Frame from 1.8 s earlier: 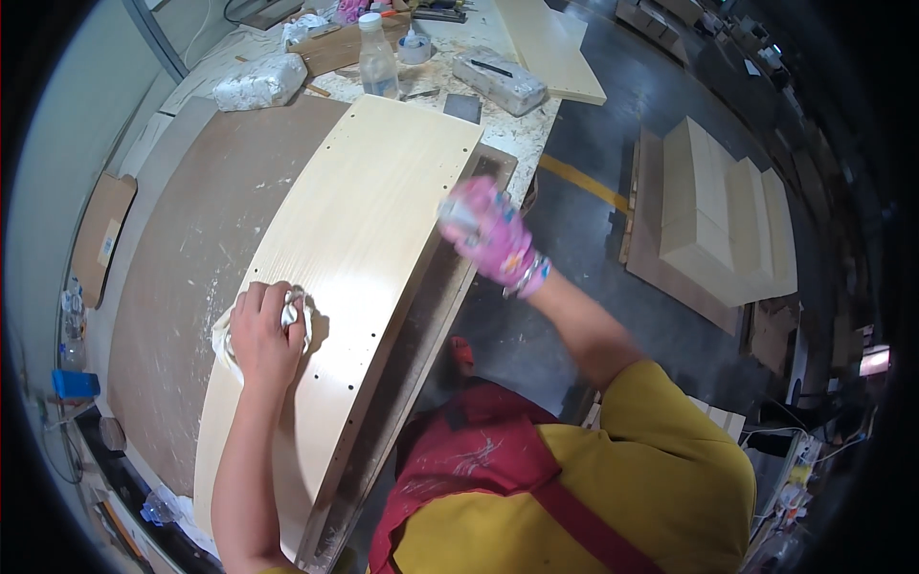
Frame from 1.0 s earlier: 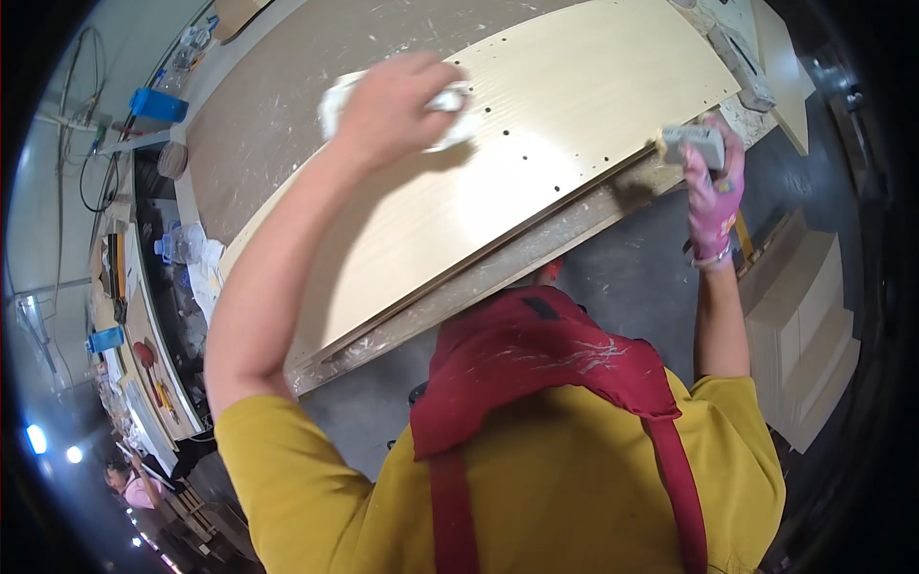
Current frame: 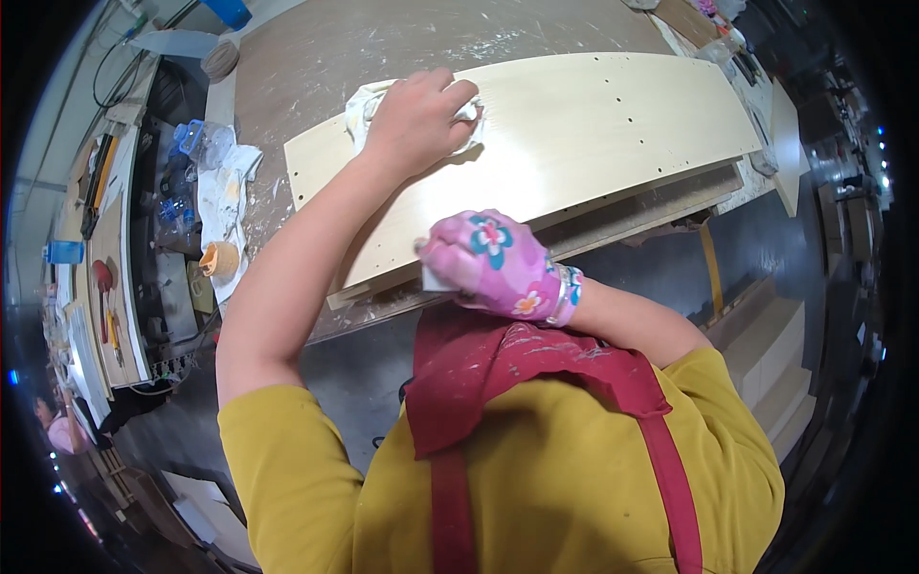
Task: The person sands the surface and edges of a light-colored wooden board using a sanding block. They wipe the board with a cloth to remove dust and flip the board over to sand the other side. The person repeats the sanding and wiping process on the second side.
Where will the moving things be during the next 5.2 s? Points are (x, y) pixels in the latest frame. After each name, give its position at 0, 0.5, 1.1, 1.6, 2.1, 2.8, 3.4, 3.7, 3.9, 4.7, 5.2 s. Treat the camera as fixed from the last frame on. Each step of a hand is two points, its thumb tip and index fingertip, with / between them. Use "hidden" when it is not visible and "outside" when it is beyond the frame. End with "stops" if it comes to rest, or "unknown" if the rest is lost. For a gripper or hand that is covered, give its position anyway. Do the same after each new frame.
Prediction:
gray sanding block: (434, 265) (534, 225) (667, 189) (641, 203) (678, 188) (694, 180) (687, 176) (691, 174) (671, 182) (665, 196) (569, 221)
white cloth: (416, 118) (411, 121) (420, 122) (424, 125) (417, 121) (427, 124) (423, 123) (421, 122) (419, 121) (422, 121) (382, 128)
left hand: (469, 112)/(463, 98) (464, 112)/(460, 99) (461, 115)/(458, 101) (455, 116)/(457, 102) (438, 122)/(445, 104) (460, 118)/(462, 103) (456, 118)/(459, 104) (455, 117)/(460, 101) (456, 116)/(461, 101) (463, 117)/(461, 102) (421, 122)/(424, 108)
right hand: (452, 280)/(428, 243) (536, 231)/(536, 201) (652, 187)/(677, 175) (620, 210)/(643, 190) (661, 191)/(682, 173) (681, 178)/(699, 173) (680, 182)/(698, 163) (679, 179)/(696, 161) (670, 188)/(685, 164) (664, 194)/(675, 178) (567, 225)/(589, 199)

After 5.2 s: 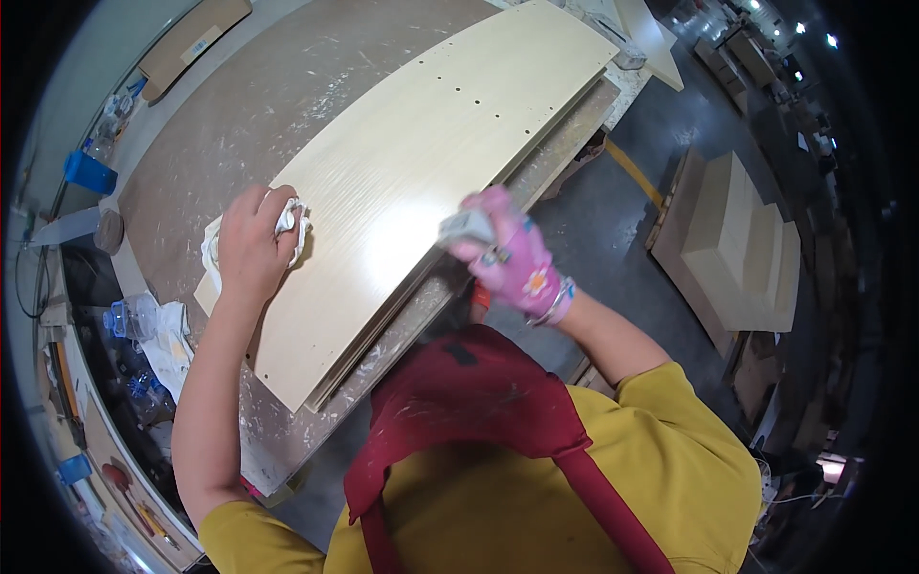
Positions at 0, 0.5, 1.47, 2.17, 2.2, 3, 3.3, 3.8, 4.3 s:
gray sanding block: (465, 230) (480, 217) (362, 344) (347, 352) (354, 343) (403, 306) (423, 283) (422, 271) (513, 168)
right hand: (467, 234)/(474, 200) (469, 233)/(481, 198) (375, 357)/(349, 321) (379, 359)/(355, 316) (380, 352)/(359, 312) (414, 321)/(400, 276) (433, 291)/(427, 245) (421, 287)/(426, 244) (499, 183)/(514, 154)

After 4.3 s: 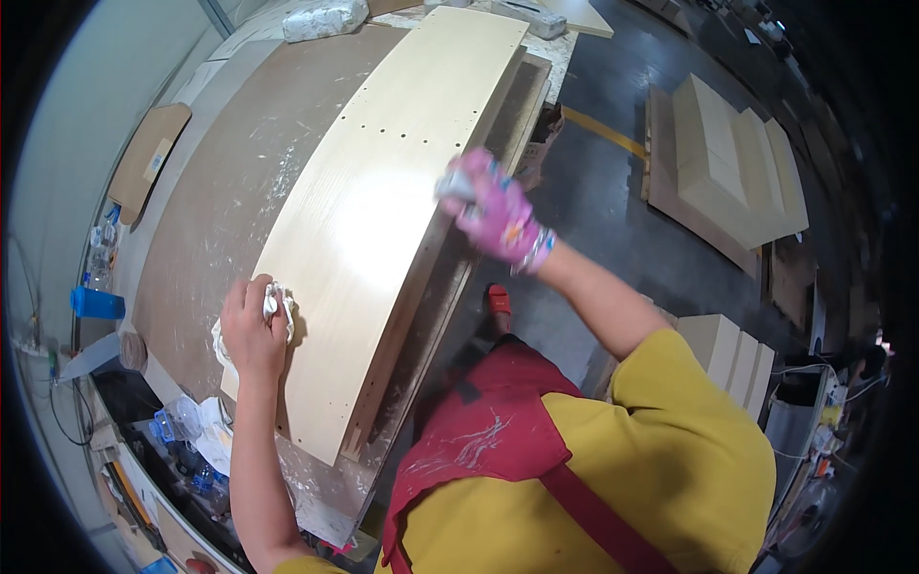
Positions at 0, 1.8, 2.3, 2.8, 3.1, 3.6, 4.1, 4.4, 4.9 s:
gray sanding block: (455, 185) (460, 37) (467, 40) (469, 44) (469, 40) (466, 42) (458, 50) stops
white cloth: (261, 319) (342, 211) (354, 377) (280, 288) (203, 397) (321, 157) (409, 29) (354, 21) (432, 27)
left hand: (274, 297)/(269, 283) (376, 187)/(366, 166) (386, 339)/(353, 320) (280, 263)/(262, 251) (189, 369)/(190, 376) (332, 140)/(323, 139) (427, 16)/(416, 22) (367, 3)/(367, 16) (439, 15)/(427, 21)
right hand: (447, 204)/(451, 172) (460, 37)/(451, 29) (467, 43)/(457, 33) (468, 35)/(462, 30) (467, 32)/(464, 29) (463, 37)/(458, 34) (456, 46)/(449, 47) stops

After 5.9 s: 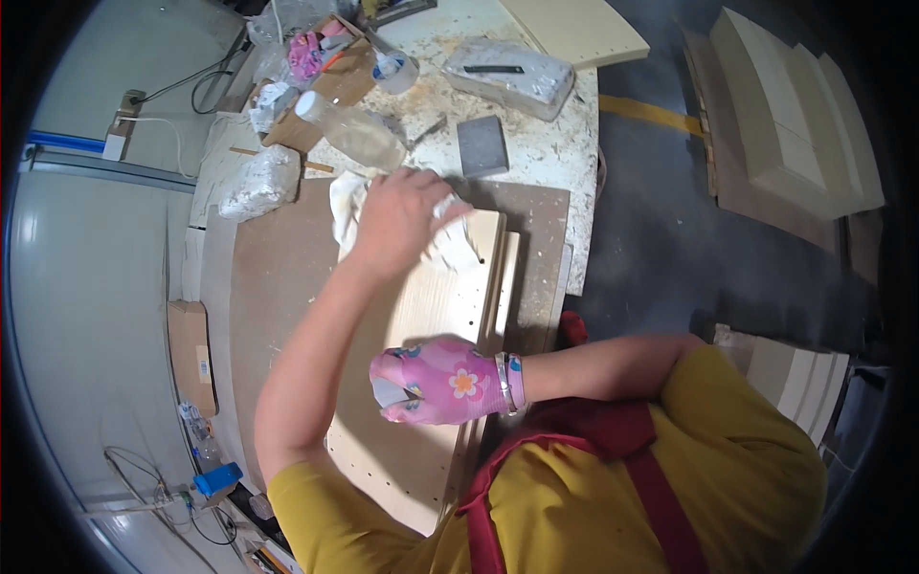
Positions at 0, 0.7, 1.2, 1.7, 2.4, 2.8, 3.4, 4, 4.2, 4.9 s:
gray sanding block: (389, 389) (386, 390) (465, 163) (379, 227) (375, 245) (386, 237) (377, 251) (374, 266) (382, 253) (385, 195)
white cloth: (406, 224) (442, 200) (294, 302) (436, 413) (426, 424) (427, 529) (420, 434) (424, 492) (422, 519) (387, 571)
left hand: (454, 203)/(429, 193) (472, 185)/(452, 172) (265, 259)/(285, 250) (475, 400)/(459, 363) (469, 409)/(455, 375) (464, 514)/(437, 499) (468, 437)/(459, 399) (471, 499)/(449, 464) (465, 522)/(440, 495) (371, 570)/(365, 559)
right hand: (393, 418)/(384, 379) (390, 410)/(382, 375) (479, 150)/(440, 152) (361, 216)/(346, 207) (362, 239)/(346, 230) (374, 240)/(357, 228) (365, 269)/(351, 236) (357, 277)/(355, 260) (369, 272)/(364, 224) (369, 196)/(356, 192)

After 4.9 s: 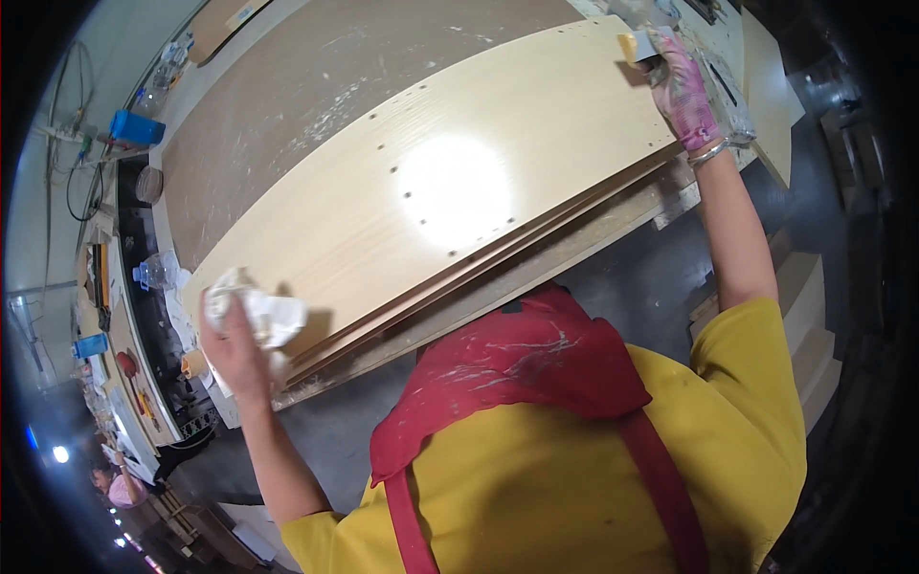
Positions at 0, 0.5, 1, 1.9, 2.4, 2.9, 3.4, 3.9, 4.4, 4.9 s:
gray sanding block: (642, 44) (187, 231) (203, 292) hidden hidden hidden hidden hidden hidden hidden
white cloth: (258, 316) (253, 351) (262, 347) (439, 116) (705, 187) (700, 203) outside outside (776, 91) (734, 165)
clear plastic bottle: (628, 6) (628, 6) (628, 6) (628, 6) (628, 6) (628, 6) (634, 4) (635, 20) (748, 42) (725, 80)
left hand: (241, 297)/(245, 278) (274, 336)/(255, 318) (291, 347)/(266, 323) (263, 203)/(301, 167) (703, 172)/(681, 144) (741, 138)/(726, 137) (627, 14)/outside (641, 25)/outside (720, 54)/(739, 21) (689, 93)/(733, 84)
right hand: (660, 34)/(646, 23) (175, 220)/(189, 209) (175, 282)/(169, 262) (688, 63)/(676, 14) (758, 145)/(733, 120) (723, 212)/(702, 186) outside outside (797, 74)/(786, 54) (748, 164)/(737, 135)

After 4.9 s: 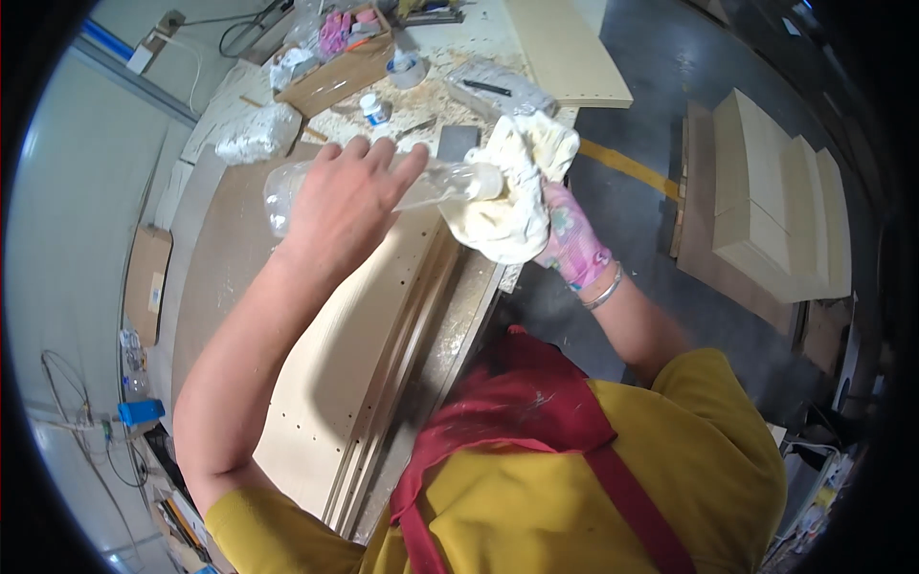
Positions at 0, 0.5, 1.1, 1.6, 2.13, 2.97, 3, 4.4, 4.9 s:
white cloth: (514, 189) (514, 226) (509, 235) (508, 231) (544, 156) (481, 111) (446, 126) (432, 121) (443, 116)
clear plastic bottle: (381, 189) (401, 205) (358, 194) (379, 179) (402, 73) (377, 89) stops
left hand: (390, 212)/(416, 154) (416, 206)/(449, 169) (373, 186)/(400, 159) (407, 181)/(437, 154) (399, 109)/(382, 69) (304, 253)/(276, 235) (312, 262)/(283, 244) (313, 265)/(290, 254) (313, 263)/(292, 253)
right hand: (526, 173)/(496, 157) (540, 193)/(506, 181) (542, 204)/(509, 191) (545, 196)/(507, 184) (593, 136)/(553, 119) (505, 141)/(482, 123) (468, 166)/(447, 143) (448, 145)/(447, 131) (429, 133)/(430, 117)

